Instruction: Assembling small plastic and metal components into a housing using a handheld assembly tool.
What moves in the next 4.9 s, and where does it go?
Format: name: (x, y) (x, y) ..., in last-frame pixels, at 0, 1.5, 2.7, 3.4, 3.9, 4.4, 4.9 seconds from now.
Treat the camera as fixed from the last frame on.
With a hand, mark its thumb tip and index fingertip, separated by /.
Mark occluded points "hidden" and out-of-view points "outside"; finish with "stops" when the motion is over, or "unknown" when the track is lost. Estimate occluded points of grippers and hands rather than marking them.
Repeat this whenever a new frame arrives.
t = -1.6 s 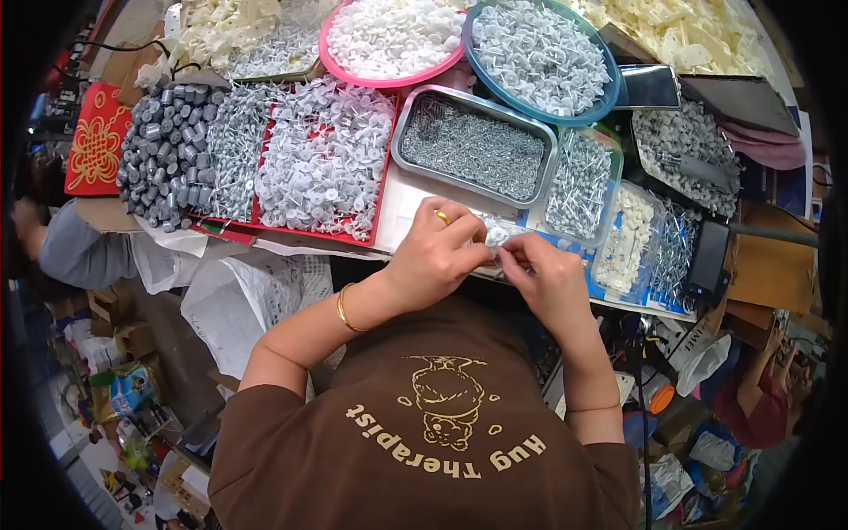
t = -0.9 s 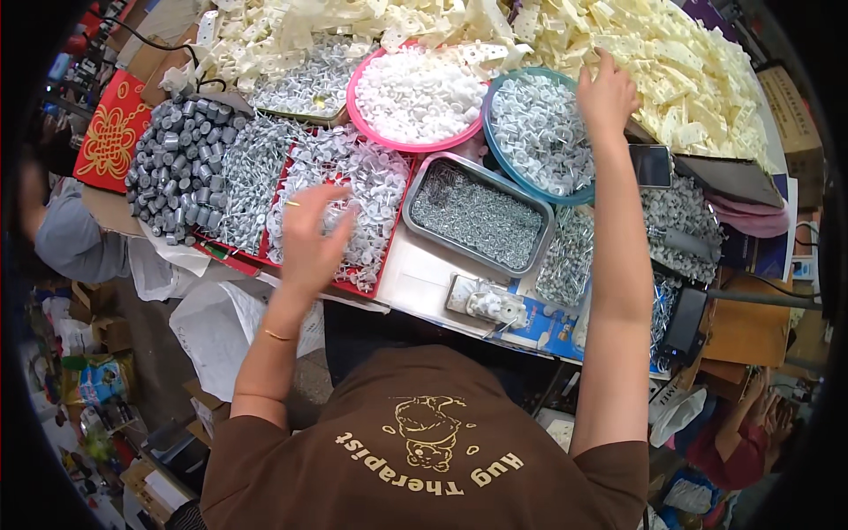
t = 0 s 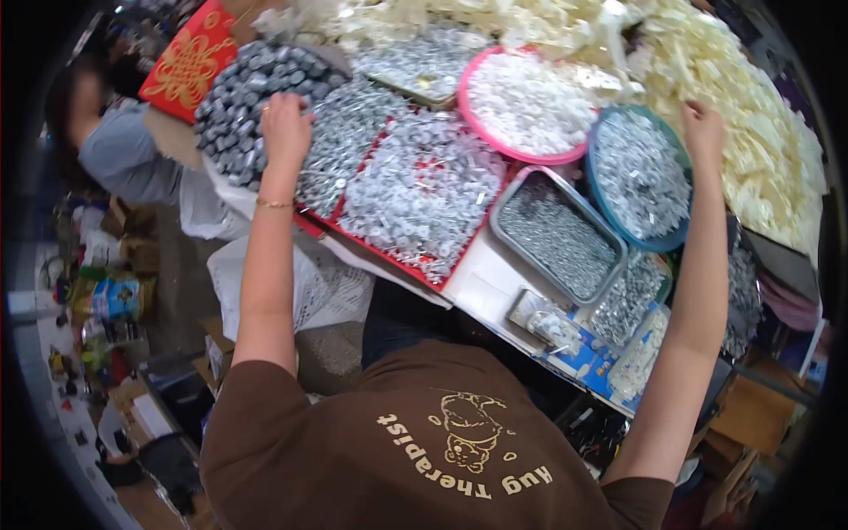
cream plastic housing cover: hidden (615, 350) (555, 330) stops
left hand: (310, 115)/(300, 105) (556, 359)/(569, 321) (535, 344)/(548, 316) (537, 342)/(555, 313) (529, 336)/(552, 311) (526, 331)/(552, 313) (536, 334)/(542, 309)
right hand: (682, 100)/(686, 98) (622, 347)/(625, 328) (561, 352)/(581, 325) (562, 352)/(578, 325) (559, 346)/(577, 322) (530, 364)/(552, 352) (528, 354)/(543, 352)

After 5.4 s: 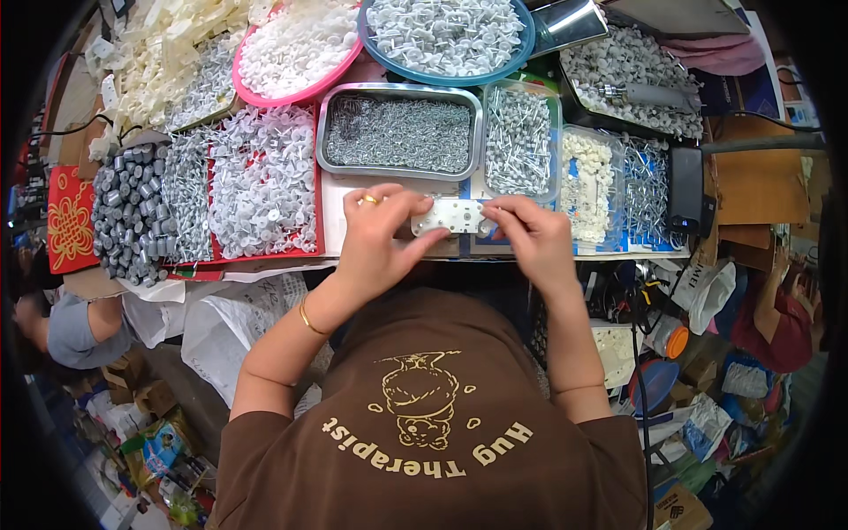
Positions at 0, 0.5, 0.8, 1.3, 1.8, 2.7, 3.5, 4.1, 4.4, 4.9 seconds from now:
left hand: (438, 239)/(426, 211) (426, 240)/(431, 204) (391, 150)/(390, 139) (397, 142)/(389, 142) (408, 200)/(406, 197) (412, 148)/(408, 149) (410, 240)/(414, 233) (417, 239)/(412, 233) (419, 240)/(413, 238) (438, 237)/(429, 229)
right hand: (501, 212)/(498, 209) (575, 168)/(580, 168) (560, 199)/(564, 191) (498, 239)/(489, 233) (443, 151)/(451, 144) (453, 149)/(457, 142) (441, 147)/(447, 140) (441, 139)/(446, 133) (446, 139)/(448, 132) (462, 138)/(465, 132)

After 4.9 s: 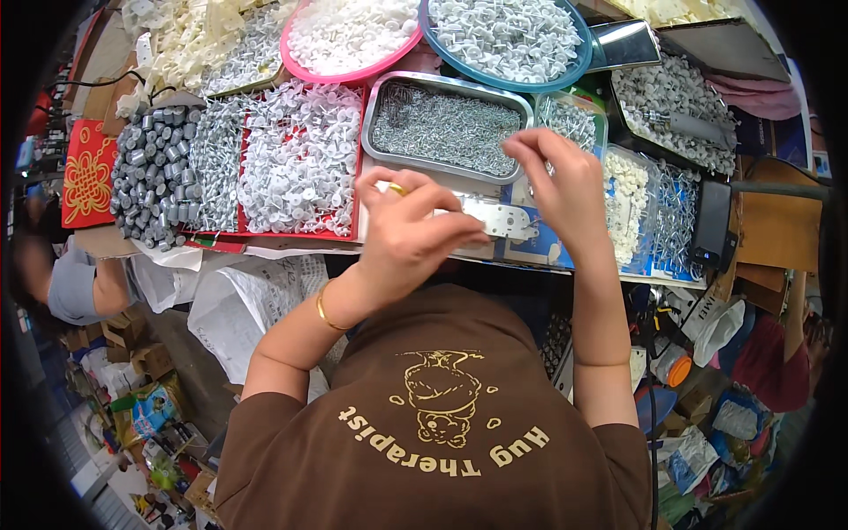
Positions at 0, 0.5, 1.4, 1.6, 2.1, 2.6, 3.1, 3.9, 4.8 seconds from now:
gray electric screwdriver: (696, 127) (696, 127) (753, 122) (725, 159) (675, 237) (650, 228) (646, 209) (580, 181) (591, 241)
cream plastic housing cover: (496, 220) (509, 221) (491, 219) (491, 219) (521, 225) (513, 226) (493, 223) (473, 222) (485, 221)
left hand: (478, 239)/(471, 229) (488, 237)/(489, 223) (458, 130)/(448, 126) (476, 164)/(470, 160) (513, 248)/(512, 241) (512, 241)/(516, 213) (481, 240)/(482, 206) (474, 242)/(464, 207) (481, 241)/(474, 206)
right hand: (513, 144)/(516, 138) (546, 200)/(545, 198) (741, 102)/(736, 109) (722, 136)/(687, 120) (641, 224)/(603, 195) (597, 229)/(572, 202) (583, 185)/(569, 173) (445, 197)/(480, 180) (502, 251)/(511, 208)

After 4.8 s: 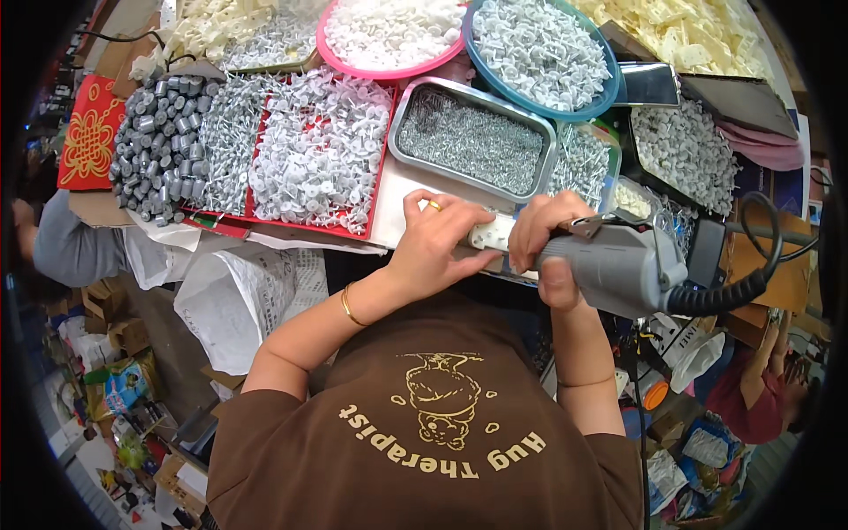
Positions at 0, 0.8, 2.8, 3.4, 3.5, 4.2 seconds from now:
gray electric screwdriver: (610, 266) (702, 167) stops
thin metal axle: hidden hidden (540, 233) (519, 240) (517, 244) (508, 264)
left hand: (492, 253)/(489, 220) (189, 302)/(183, 295) (479, 227)/(470, 223) (482, 243)/(497, 229) (485, 242)/(498, 227) (318, 112)/(311, 106)
right hand: (537, 268)/(537, 228) (713, 181)/(711, 174) (566, 225)/(561, 238) (515, 262)/(525, 261) (487, 288)/(498, 276) (582, 201)/(589, 202)

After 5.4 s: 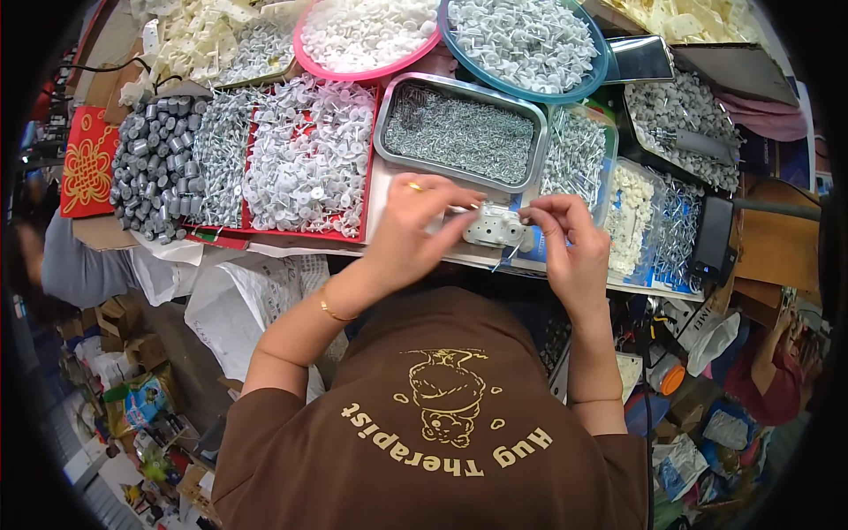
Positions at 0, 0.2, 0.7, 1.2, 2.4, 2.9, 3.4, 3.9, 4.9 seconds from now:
small white gear on a shaft: (474, 207) (504, 211) (505, 213) (504, 215) hidden hidden hidden hidden hidden
small white plastic gear: hidden hidden hidden hidden (403, 91) (459, 172) (457, 171) hidden hidden
pale gear with metal pin: hidden hidden hidden hidden (533, 107) (479, 169) (464, 170) hidden hidden
left hand: (469, 217)/(474, 209) (491, 227)/(491, 219) (492, 226)/(489, 221) (492, 228)/(489, 221) (406, 93)/(401, 68) (438, 161)/(450, 155) (434, 165)/(448, 162) (489, 219)/(479, 212) (279, 41)/(274, 44)
right hand: (536, 218)/(532, 210) (517, 221)/(526, 219) (520, 221)/(527, 220) (519, 221)/(529, 218) (543, 108)/(550, 105) (490, 164)/(492, 163) (471, 162)/(477, 160) (456, 117)/(462, 112) (481, 135)/(486, 131)

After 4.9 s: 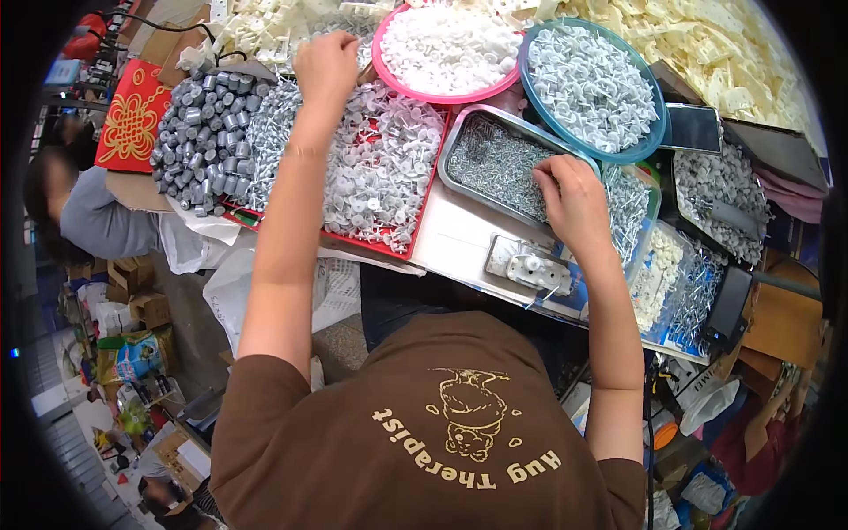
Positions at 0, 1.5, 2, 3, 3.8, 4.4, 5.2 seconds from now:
left hand: (356, 42)/(349, 43) (511, 291)/(513, 284) (520, 268)/(517, 263) (273, 128)/(269, 127) (491, 252)/(498, 243) (515, 286)/(510, 282) (299, 121)/(285, 114)
right hand: (537, 177)/(542, 174) (537, 279)/(529, 256) (539, 272)/(537, 252) (704, 168)/(712, 170) (537, 273)/(545, 268) (543, 273)/(550, 268) (667, 64)/(684, 55)

